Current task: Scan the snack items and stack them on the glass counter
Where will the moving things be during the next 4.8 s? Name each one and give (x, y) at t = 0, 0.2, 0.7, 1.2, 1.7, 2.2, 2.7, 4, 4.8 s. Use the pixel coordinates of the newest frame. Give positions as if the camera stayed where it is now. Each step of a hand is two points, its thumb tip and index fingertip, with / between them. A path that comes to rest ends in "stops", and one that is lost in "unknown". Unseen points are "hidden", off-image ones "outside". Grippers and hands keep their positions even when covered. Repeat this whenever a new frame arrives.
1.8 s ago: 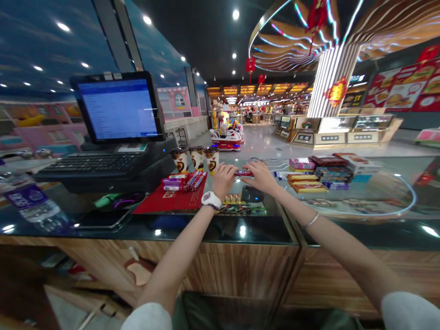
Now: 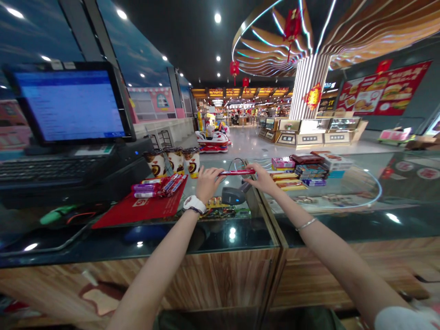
red and purple candy stick: (236, 172) (237, 173) (237, 172) (233, 172) (235, 172) (226, 169) (224, 171) (210, 169) (209, 171)
dark gray handheld barcode scanner: (234, 195) (234, 195) (234, 195) (234, 195) (234, 195) (234, 195) (235, 195) (238, 170) (237, 170)
left hand: (225, 176)/(224, 172) (225, 176)/(225, 173) (227, 177)/(229, 171) (223, 175)/(225, 170) (224, 177)/(226, 171) (217, 174)/(220, 169) (215, 175)/(218, 170) (204, 175)/(207, 170) (204, 176)/(207, 171)
right hand: (245, 177)/(245, 170) (247, 175)/(247, 173) (244, 173)/(244, 171) (245, 176)/(244, 167) (245, 176)/(243, 167) (252, 187)/(240, 175) (247, 195)/(232, 189) (241, 179)/(244, 178) (240, 180)/(243, 178)

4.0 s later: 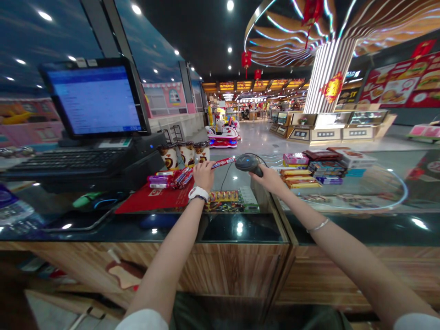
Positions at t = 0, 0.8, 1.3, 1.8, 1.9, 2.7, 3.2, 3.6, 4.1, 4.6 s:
red and purple candy stick: (219, 163) (218, 164) (219, 164) (223, 164) (223, 164) (246, 164) (290, 164) (302, 163) (301, 167) (302, 171)
dark gray handheld barcode scanner: (248, 164) (247, 165) (238, 177) (243, 191) stops
left hand: (213, 168)/(217, 164) (213, 169)/(217, 164) (214, 169)/(217, 165) (217, 170)/(218, 165) (217, 170)/(219, 165) (239, 168)/(242, 163) (277, 169)/(283, 165) (288, 170)/(294, 171) (288, 175)/(296, 173) (289, 174)/(291, 168)
right hand: (251, 173)/(253, 173) (249, 174)/(252, 173) (249, 185)/(241, 175) (258, 189)/(240, 183) (257, 189)/(240, 183) (254, 169)/(246, 163) (296, 167)/(288, 163) (309, 170)/(300, 170) (305, 178)/(295, 172) (301, 180)/(296, 167)

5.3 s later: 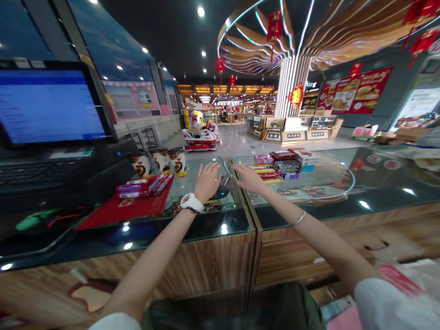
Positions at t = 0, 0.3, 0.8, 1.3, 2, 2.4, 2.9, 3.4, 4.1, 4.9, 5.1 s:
red and purple candy stick: hidden hidden hidden (161, 185) (163, 185) (164, 181) (197, 173) (222, 167) (222, 171) (212, 171) (212, 170)
left hand: (220, 175)/(222, 167) (181, 182)/(182, 174) (166, 192)/(166, 185) (165, 195)/(165, 191) (163, 195)/(165, 191) (164, 186)/(165, 181) (192, 177)/(196, 171) (217, 170)/(222, 166) (215, 173)/(219, 167) (207, 174)/(209, 171) (206, 174)/(209, 171)
right hand: (236, 180)/(229, 168) (201, 188)/(192, 176) (176, 191)/(168, 182) (177, 190)/(165, 184) (173, 188)/(168, 188) (174, 179)/(172, 180) (203, 173)/(201, 173) (228, 169)/(225, 165) (228, 172)/(225, 169) (235, 184)/(222, 180) (232, 192)/(216, 186)

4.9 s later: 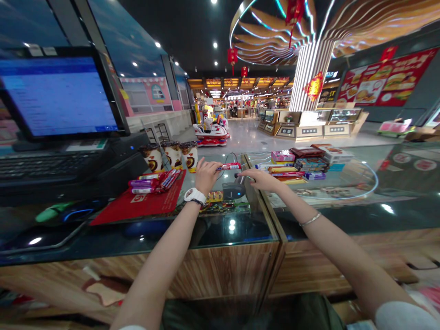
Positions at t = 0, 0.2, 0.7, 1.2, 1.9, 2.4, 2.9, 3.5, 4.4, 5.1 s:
red and purple candy stick: (226, 167) (226, 166) (224, 165) (222, 166) (216, 165) (210, 165) (210, 165) (211, 165) (214, 165) (226, 163)
dark gray handheld barcode scanner: (233, 192) (233, 192) (235, 190) (236, 194) (244, 162) (237, 164) (237, 165) (237, 165) (239, 191) (239, 190)
left hand: (220, 170)/(223, 167) (219, 170)/(222, 167) (217, 169)/(220, 166) (217, 170)/(220, 167) (212, 168)/(215, 164) (208, 168)/(211, 165) (206, 169)/(210, 167) (207, 169)/(210, 166) (209, 168)/(212, 165) (219, 167)/(222, 163)
right hand: (251, 182)/(237, 177) (247, 190)/(230, 183) (245, 189)/(231, 184) (246, 192)/(229, 189) (244, 173)/(241, 162) (241, 172)/(249, 179) (240, 171)/(249, 180) (240, 172)/(248, 180) (250, 190)/(233, 186) (249, 173)/(240, 163)

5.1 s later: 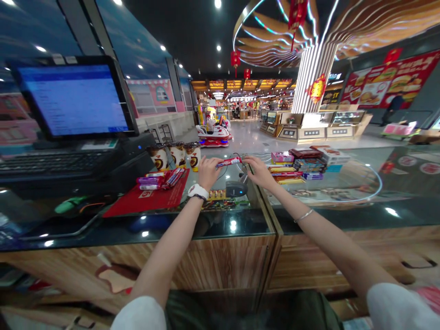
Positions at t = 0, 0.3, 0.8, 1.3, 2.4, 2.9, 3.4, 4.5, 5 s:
red and purple candy stick: (227, 162) (243, 162) (284, 163) (292, 161) (284, 163) hidden hidden hidden hidden
left hand: (221, 166)/(223, 163) (237, 165)/(240, 161) (272, 170)/(279, 166) (282, 166)/(285, 162) (276, 168)/(276, 163) (248, 165)/(244, 156) (192, 177)/(189, 171) (174, 188)/(174, 184) (170, 188)/(172, 185)
right hand: (249, 173)/(240, 163) (255, 168)/(249, 158) (294, 168)/(287, 164) (304, 167)/(298, 167) (294, 170)/(287, 163) (260, 171)/(255, 160) (206, 183)/(198, 170) (182, 184)/(172, 178) (180, 183)/(172, 181)

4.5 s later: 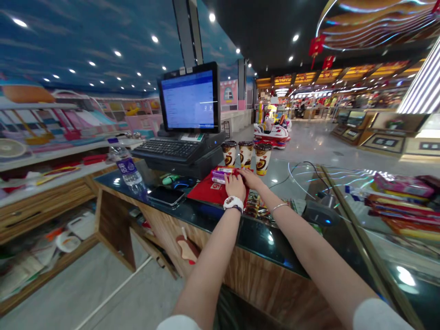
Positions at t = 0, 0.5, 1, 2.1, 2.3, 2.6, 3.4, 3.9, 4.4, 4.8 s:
red candy stick: (238, 172) (239, 173) (238, 173) (294, 176) (317, 178) (331, 177) (324, 178) (322, 179) (305, 173) (302, 174)
left hand: (240, 182)/(239, 177) (237, 181)/(238, 178) (235, 180)/(236, 177) (283, 178)/(288, 175) (304, 179)/(310, 176) (320, 179)/(324, 174) (310, 178)/(316, 174) (313, 182)/(319, 177) (299, 176)/(304, 172) (295, 176)/(301, 173)
right hand: (245, 178)/(237, 170) (244, 177)/(237, 174) (242, 178)/(235, 175) (299, 180)/(297, 177) (322, 182)/(317, 179) (336, 181)/(331, 178) (332, 184)/(328, 178) (327, 183)/(321, 178) (338, 203)/(316, 189) (332, 207)/(308, 195)

